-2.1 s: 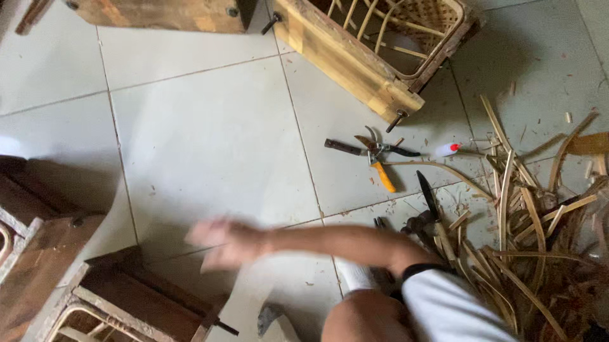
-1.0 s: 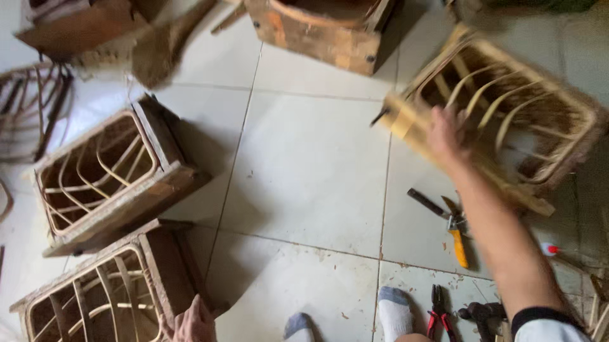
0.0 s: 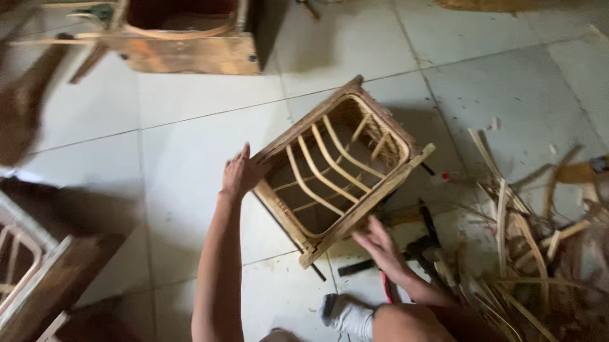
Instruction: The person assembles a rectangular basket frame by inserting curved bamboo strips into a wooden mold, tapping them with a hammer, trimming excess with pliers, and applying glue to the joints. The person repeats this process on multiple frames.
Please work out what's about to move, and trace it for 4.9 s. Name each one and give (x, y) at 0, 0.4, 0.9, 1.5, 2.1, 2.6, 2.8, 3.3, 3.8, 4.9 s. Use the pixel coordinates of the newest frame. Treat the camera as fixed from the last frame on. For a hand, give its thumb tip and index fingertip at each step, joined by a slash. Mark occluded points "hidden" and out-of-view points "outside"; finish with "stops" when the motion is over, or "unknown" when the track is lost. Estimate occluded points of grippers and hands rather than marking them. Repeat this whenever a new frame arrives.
light wooden mold with woven basket and bamboo ribs: (335, 169) (320, 191) (265, 221) (277, 221) (266, 221) (275, 224) (275, 220) (278, 219) (278, 215) (279, 211)
dark-headed hammer: (422, 252) (422, 252) (422, 252) (425, 256) (382, 256) (352, 286) (330, 297) (334, 292) (302, 317) (217, 212)
left hand: (273, 160)/(245, 139) (244, 216)/(236, 227) (235, 311)/(216, 323) (301, 320)/(292, 303) (297, 332)/(306, 306) (270, 317)/(250, 301) (263, 316)/(260, 297) (261, 315)/(259, 291) (253, 319)/(258, 290) (270, 296)/(257, 282)
right hand: (357, 230)/(372, 211) (338, 238)/(361, 211) (344, 244)/(344, 221) (425, 267)/(434, 256) (400, 276)/(394, 261) (373, 295)/(357, 272) (354, 304)/(334, 284) (361, 300)/(337, 281) (325, 318)/(303, 298) (232, 222)/(224, 213)

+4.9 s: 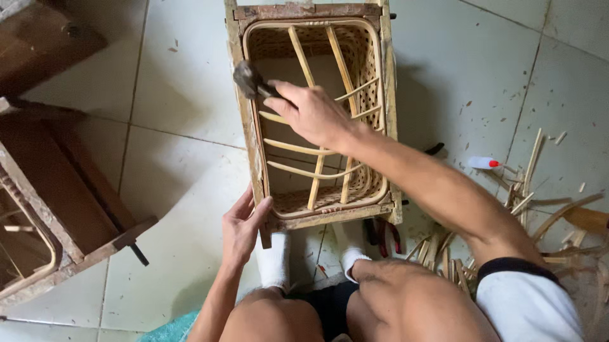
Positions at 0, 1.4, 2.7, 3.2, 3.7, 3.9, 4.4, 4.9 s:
light wooden mold with woven basket and bamboo ribs: (316, 119) (291, 119) (301, 132) (304, 129) (307, 123) (306, 123) (305, 117) (308, 126)
dark-headed hammer: (252, 82) (406, 137) (378, 16) (279, 17) (246, 38) (235, 40) (246, 142) (300, 241)
left hand: (268, 202)/(256, 180) (278, 249)/(300, 228) (249, 160)/(237, 139) (254, 158)/(240, 138) (256, 157)/(242, 137) (254, 156)/(242, 134) (271, 223)/(254, 191) (273, 264)/(258, 212)
right hand: (268, 105)/(260, 88) (406, 164)/(401, 157) (379, 35)/(376, 49) (290, 45)/(289, 52) (253, 60)/(251, 60) (242, 54)/(244, 63) (265, 162)/(257, 137) (321, 252)/(310, 229)

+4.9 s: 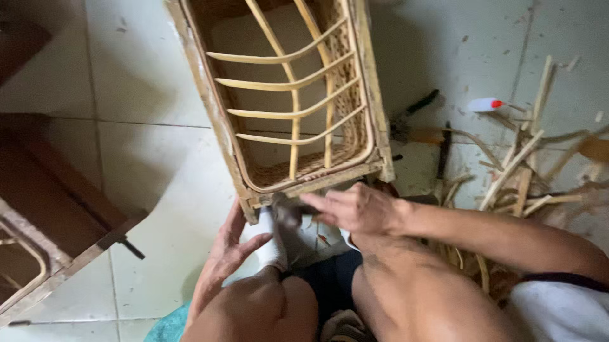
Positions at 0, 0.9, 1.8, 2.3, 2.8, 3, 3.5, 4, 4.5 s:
light wooden mold with woven basket and bamboo ribs: (284, 85) (286, 82) (282, 74) (279, 80) (279, 74) (279, 73) stops
dark-headed hammer: (288, 211) (429, 202) (429, 168) stops
red-handled pliers: (387, 196) (387, 196) (406, 188) (299, 22) (238, 11) (236, 11) (233, 8) (261, 65) (250, 64)
left hand: (269, 238)/(246, 188) (264, 208)/(257, 191) (265, 189)/(255, 170) (202, 39)/(190, 26) (205, 40)/(197, 26) (208, 40)/(198, 26) (208, 42)/(201, 29) (227, 107)/(212, 85) (228, 104)/(214, 82)
right hand: (316, 219)/(301, 196) (422, 212)/(432, 200) (402, 194)/(398, 195) (343, 61)/(315, 49) (277, 40)/(262, 36) (278, 39)/(274, 38) (278, 39)/(283, 42) (310, 87)/(304, 86) (293, 83)/(300, 89)

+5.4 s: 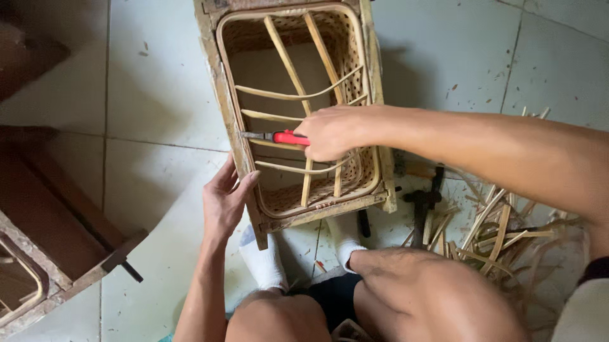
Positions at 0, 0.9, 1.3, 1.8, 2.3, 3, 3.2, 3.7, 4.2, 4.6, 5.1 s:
light wooden mold with woven basket and bamboo ribs: (297, 109) (301, 109) (299, 113) (290, 116) (293, 121) (295, 132) (298, 131) (302, 131) (299, 127) (286, 126) (282, 128)
red-handled pliers: (283, 138) (292, 185) (341, 176) (434, 106) (406, 82) (306, 54) (308, 51) (310, 49) (317, 57) (406, 91) (354, 85)
left hand: (255, 176)/(237, 149) (258, 194)/(247, 174) (264, 219)/(253, 200) (270, 233)/(295, 211) (243, 190)/(237, 175) (219, 57)/(202, 37) (223, 55)/(206, 35) (226, 54)/(207, 33) (226, 65)/(209, 47) (235, 143)/(224, 119) (232, 151)/(217, 129)
right hand: (321, 151)/(322, 154) (320, 194)/(323, 191) (344, 192)/(334, 184) (407, 130)/(411, 131) (396, 113)/(373, 106) (311, 86)/(299, 83) (313, 85)/(300, 82) (313, 86)/(304, 80) (316, 95)/(309, 87) (389, 119)/(366, 106) (337, 96)/(322, 95)

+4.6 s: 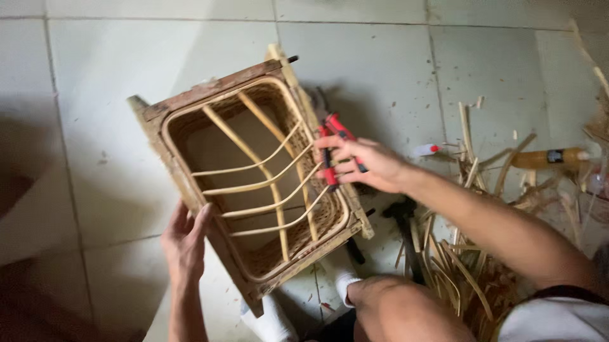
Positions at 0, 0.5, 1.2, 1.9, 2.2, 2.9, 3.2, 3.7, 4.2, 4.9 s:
light wooden mold with woven basket and bamboo ribs: (252, 179) (249, 182) (246, 186) (208, 182) (206, 179) (206, 171) (199, 175) (193, 192) (207, 184) (257, 187)
red-handled pliers: (332, 133) (294, 135) (377, 223) (375, 217) (345, 250) (393, 239) (404, 236) stops
small white glue bottle with red cap: (425, 150) (425, 150) (425, 150) (425, 150) (425, 150) (425, 150) (425, 150) (425, 150) (410, 125) (184, 106)
left hand: (207, 210)/(192, 191) (206, 219)/(188, 201) (178, 113)/(167, 126) (264, 297)/(263, 270) (258, 290)/(269, 263) (241, 285)/(231, 267) (176, 287)/(176, 275) (213, 280)/(195, 270) (258, 282)/(246, 270) (151, 152)/(99, 144)
right hand: (334, 152)/(314, 145) (284, 144)/(274, 145) (358, 247)/(368, 224) (364, 241)/(367, 227) (348, 269)/(354, 255) (387, 257)/(394, 242) (413, 209)/(419, 205) (419, 164)/(447, 144) (393, 123)/(400, 116) (208, 119)/(196, 94)

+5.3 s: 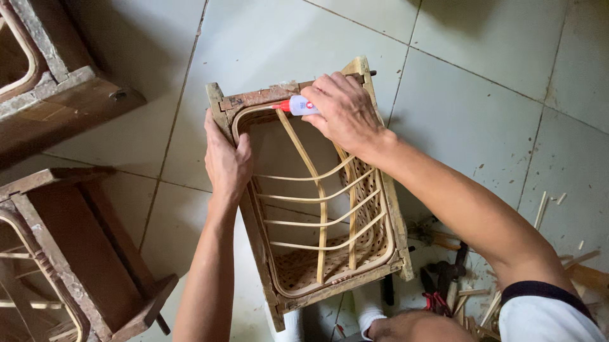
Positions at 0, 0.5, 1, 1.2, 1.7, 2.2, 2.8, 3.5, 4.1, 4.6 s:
light wooden mold with woven basket and bamboo ribs: (312, 197) (312, 198) (306, 199) (302, 199) (296, 201) (288, 200) (277, 195) (277, 194) (270, 188) (268, 182)
small white glue bottle with red cap: (299, 105) (296, 102) (318, 103) (325, 102) (341, 100) (369, 98) (377, 165) (383, 180) (385, 206) (386, 225)
left hand: (244, 136)/(208, 107) (243, 137)/(206, 107) (240, 139)/(204, 109) (237, 140)/(200, 110) (233, 143)/(196, 112) (228, 146)/(193, 112) (218, 147)/(188, 112) (218, 144)/(187, 109) (216, 138)/(188, 104) (213, 139)/(190, 97)
right hand: (306, 120)/(304, 95) (306, 112)/(305, 93) (323, 110)/(324, 92) (331, 110)/(332, 93) (345, 107)/(345, 90) (371, 105)/(372, 89) (371, 165)/(366, 168) (379, 176)/(373, 185) (382, 203)/(375, 209) (384, 224)/(378, 231)

